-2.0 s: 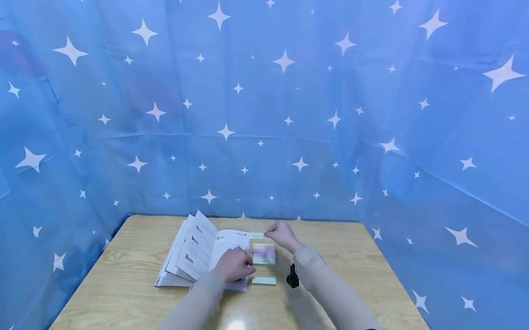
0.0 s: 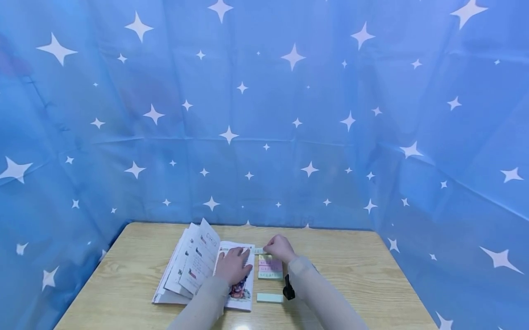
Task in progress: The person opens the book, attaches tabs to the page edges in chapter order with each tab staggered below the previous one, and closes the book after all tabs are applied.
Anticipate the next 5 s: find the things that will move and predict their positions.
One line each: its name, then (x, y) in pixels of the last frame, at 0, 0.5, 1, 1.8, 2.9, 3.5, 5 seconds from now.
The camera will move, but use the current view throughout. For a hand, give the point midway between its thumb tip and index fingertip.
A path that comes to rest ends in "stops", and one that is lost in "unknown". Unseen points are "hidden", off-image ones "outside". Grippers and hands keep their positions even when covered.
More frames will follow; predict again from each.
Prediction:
left hand: (257, 258) (257, 259) (258, 259) (254, 257) (254, 260) (256, 256) (255, 269)
right hand: (275, 252) (275, 253) (275, 254) (252, 292) (247, 324) stops

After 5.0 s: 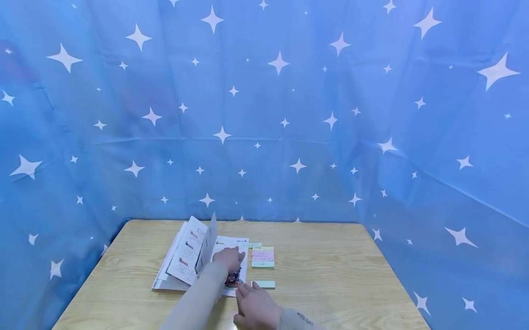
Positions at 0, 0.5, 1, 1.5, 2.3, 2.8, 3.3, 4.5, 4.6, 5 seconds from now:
pale green sticky tab: (255, 245) (255, 245) (255, 245) (255, 245) (254, 237) (253, 234) (254, 234) (249, 228) (239, 218) (223, 213)
left hand: (249, 258) (238, 278) (235, 281) (236, 279) (237, 275) (237, 277) (234, 274) (226, 264) (226, 254) (221, 244)
right hand: (241, 306) (243, 302) (244, 304) (248, 302) (260, 290) (261, 289) (255, 291) (244, 291) (243, 290) (235, 292)

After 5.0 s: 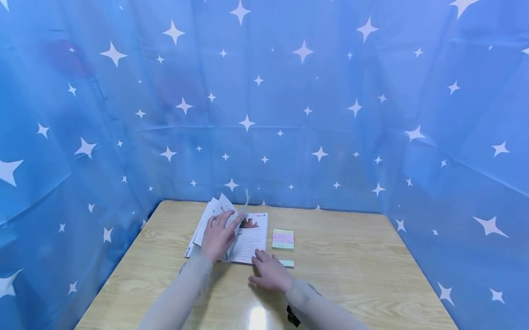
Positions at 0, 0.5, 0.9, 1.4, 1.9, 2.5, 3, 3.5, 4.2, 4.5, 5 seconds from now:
pale green sticky tab: (246, 197) (219, 193) (219, 193) (202, 209) (201, 219) stops
left hand: (245, 225) (240, 232) (242, 242) (240, 240) (240, 237) (244, 242) (237, 240) (231, 240) stops
right hand: (257, 269) (254, 272) (254, 273) (254, 274) (254, 273) (255, 278) (256, 281) (250, 276) (237, 251) stops

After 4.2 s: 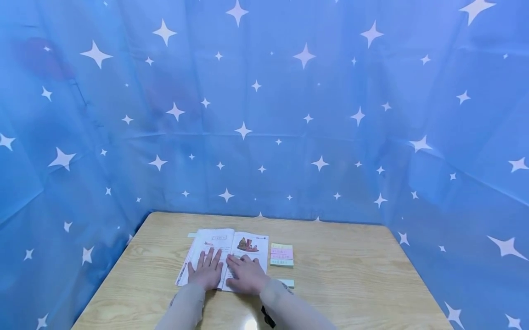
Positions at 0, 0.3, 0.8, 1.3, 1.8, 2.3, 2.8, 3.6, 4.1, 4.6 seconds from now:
right hand: (232, 270) (232, 269) (231, 266) (233, 261) (235, 258) (231, 258) (232, 253) (237, 241) (235, 241) (232, 258)

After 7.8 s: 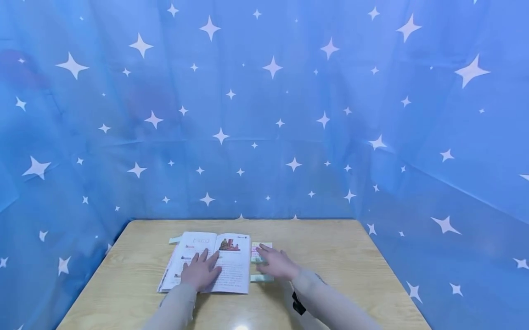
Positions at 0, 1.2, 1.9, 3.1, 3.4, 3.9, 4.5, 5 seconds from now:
narrow yellow sticky tab pad: (261, 245) (263, 241) (264, 241) (272, 236) (274, 236) (271, 235) (261, 237) (257, 241)
left hand: (225, 258) (230, 267) (230, 265) (229, 267) (229, 268) (230, 266) (242, 246) (255, 244)
right hand: (262, 257) (273, 238) (276, 242) (284, 237) (287, 238) (284, 236) (275, 237) (270, 241)

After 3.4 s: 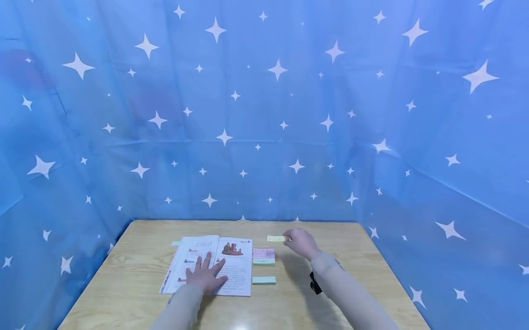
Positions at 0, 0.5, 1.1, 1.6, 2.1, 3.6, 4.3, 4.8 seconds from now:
narrow yellow sticky tab pad: (277, 238) (274, 237) (264, 239) (260, 243) (259, 245) (254, 251) (255, 252) (268, 294)
single yellow sticky tab: hidden hidden hidden hidden hidden (255, 247) (265, 237) (268, 236)
left hand: (231, 269) (232, 268) (244, 248) (258, 246) (257, 247) (255, 252) (255, 256) (263, 295)
right hand: (289, 240) (287, 238) (278, 239) (273, 243) (271, 244) (267, 245) (279, 237) (286, 238)

